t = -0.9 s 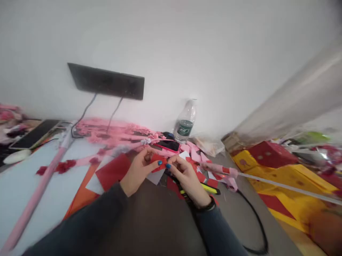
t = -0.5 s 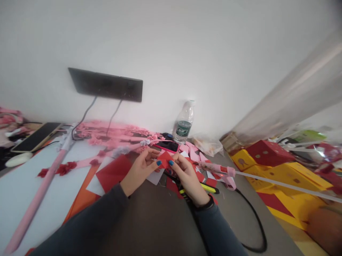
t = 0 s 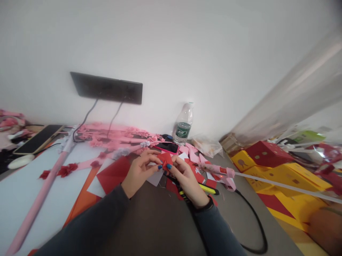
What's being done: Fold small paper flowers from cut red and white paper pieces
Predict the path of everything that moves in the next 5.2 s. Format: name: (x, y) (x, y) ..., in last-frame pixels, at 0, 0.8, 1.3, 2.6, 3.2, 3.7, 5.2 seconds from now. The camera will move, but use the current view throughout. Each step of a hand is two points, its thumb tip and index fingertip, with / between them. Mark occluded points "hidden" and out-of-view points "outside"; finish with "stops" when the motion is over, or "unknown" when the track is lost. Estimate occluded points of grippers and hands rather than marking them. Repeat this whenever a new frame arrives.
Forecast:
left hand: (160, 165)/(160, 165) (160, 165)/(158, 152) (160, 167)/(161, 158) (160, 165)/(161, 160) (160, 167)/(163, 162) (161, 166)/(160, 157) (157, 163)/(157, 157)

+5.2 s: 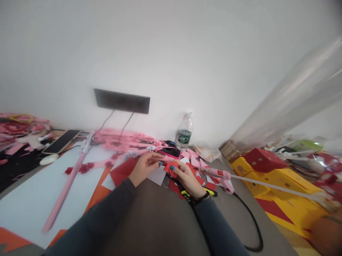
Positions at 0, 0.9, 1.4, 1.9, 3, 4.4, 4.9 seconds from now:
small folded red paper piece: (169, 167) (167, 170) (165, 169) (158, 164) (160, 156) stops
right hand: (170, 166)/(169, 168) (166, 168)/(166, 172) (165, 169)/(164, 171) (156, 163)/(156, 167) (164, 159)/(162, 159) (164, 158)/(167, 159) (165, 158)/(164, 157)

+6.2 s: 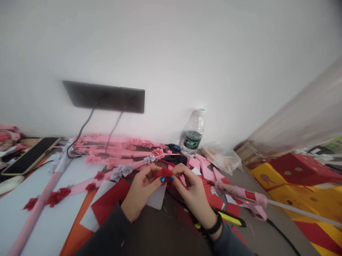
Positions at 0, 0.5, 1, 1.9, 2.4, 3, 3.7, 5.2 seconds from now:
small folded red paper piece: (165, 174) (168, 184) (167, 177) (169, 182) (168, 181) (167, 177) (169, 176) (165, 178)
left hand: (168, 177)/(165, 172) (168, 184)/(164, 178) (162, 176)/(158, 166) (160, 178)/(165, 172) (160, 176)/(165, 171) (167, 188)/(165, 164) (169, 190)/(161, 169) (166, 177)/(159, 181)
right hand: (171, 175)/(171, 178) (176, 187)/(172, 185) (169, 179)/(172, 182) (171, 183)/(164, 169) (172, 183)/(166, 174) (174, 181)/(165, 169) (173, 180)/(171, 170) (170, 175)/(167, 182)

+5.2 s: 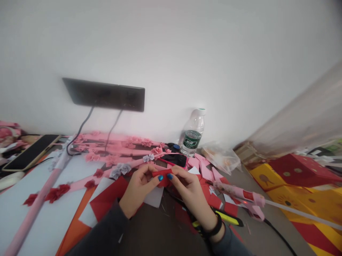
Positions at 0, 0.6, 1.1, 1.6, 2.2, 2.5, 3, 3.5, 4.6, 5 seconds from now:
left hand: (165, 176)/(157, 179) (166, 174)/(160, 177) (162, 172)/(167, 176) (164, 173)/(166, 175) (164, 174)/(164, 180) (163, 173)/(162, 179) (160, 176)/(157, 167) (156, 176)/(162, 169) (166, 178)/(161, 168) (172, 185)/(166, 180)
right hand: (168, 174)/(165, 181) (171, 174)/(167, 169) (168, 178)/(165, 180) (166, 179)/(164, 183) (166, 175)/(168, 181) (164, 177)/(167, 183) (165, 175)/(166, 179) (167, 173)/(168, 181) (168, 173)/(169, 179) (166, 175)/(169, 182)

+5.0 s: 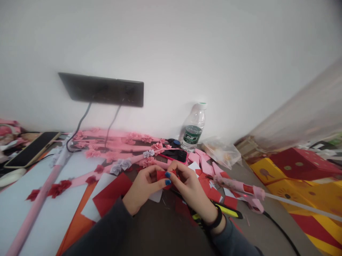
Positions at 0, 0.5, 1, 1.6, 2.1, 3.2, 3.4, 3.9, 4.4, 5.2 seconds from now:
small folded red paper piece: (164, 176) (161, 175) (165, 178) (164, 177) (163, 174) (161, 172) (158, 170) (159, 170) (160, 171) (166, 171)
left hand: (172, 179)/(166, 175) (170, 176)/(157, 180) (174, 179)/(172, 182) (167, 171)/(171, 176) (167, 172)/(171, 177) (165, 172)/(164, 171) (163, 169)/(162, 168) (164, 172)/(161, 170) (165, 173)/(158, 173) (164, 170)/(163, 167)
right hand: (167, 170)/(169, 177) (167, 170)/(169, 173) (168, 168)/(169, 175) (168, 175)/(165, 175) (170, 171)/(167, 172) (172, 168)/(171, 169) (171, 171)/(168, 168) (167, 171)/(164, 171) (167, 172)/(166, 175) (171, 169)/(172, 176)

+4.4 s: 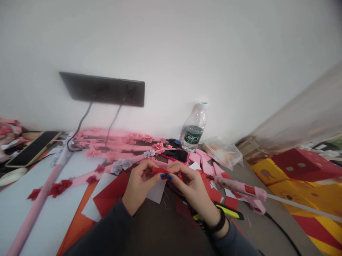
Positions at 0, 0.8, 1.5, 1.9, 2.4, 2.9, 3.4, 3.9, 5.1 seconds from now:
small folded red paper piece: (161, 171) (167, 171) (167, 171) (165, 174) (165, 175) (165, 176) (167, 179) (165, 173) (166, 174)
left hand: (166, 173)/(159, 173) (165, 170)/(164, 167) (164, 172)/(169, 168) (165, 173)/(166, 173) (166, 177)/(168, 178) (166, 176)/(168, 179) (166, 178)/(167, 181) (165, 172)/(166, 174) (163, 174)/(164, 177)
right hand: (168, 172)/(167, 176) (172, 169)/(173, 176) (172, 169)/(171, 173) (170, 171)/(171, 174) (169, 169)/(169, 174) (168, 171)/(168, 169) (169, 170)/(170, 175) (172, 173)/(165, 167) (168, 173)/(169, 178)

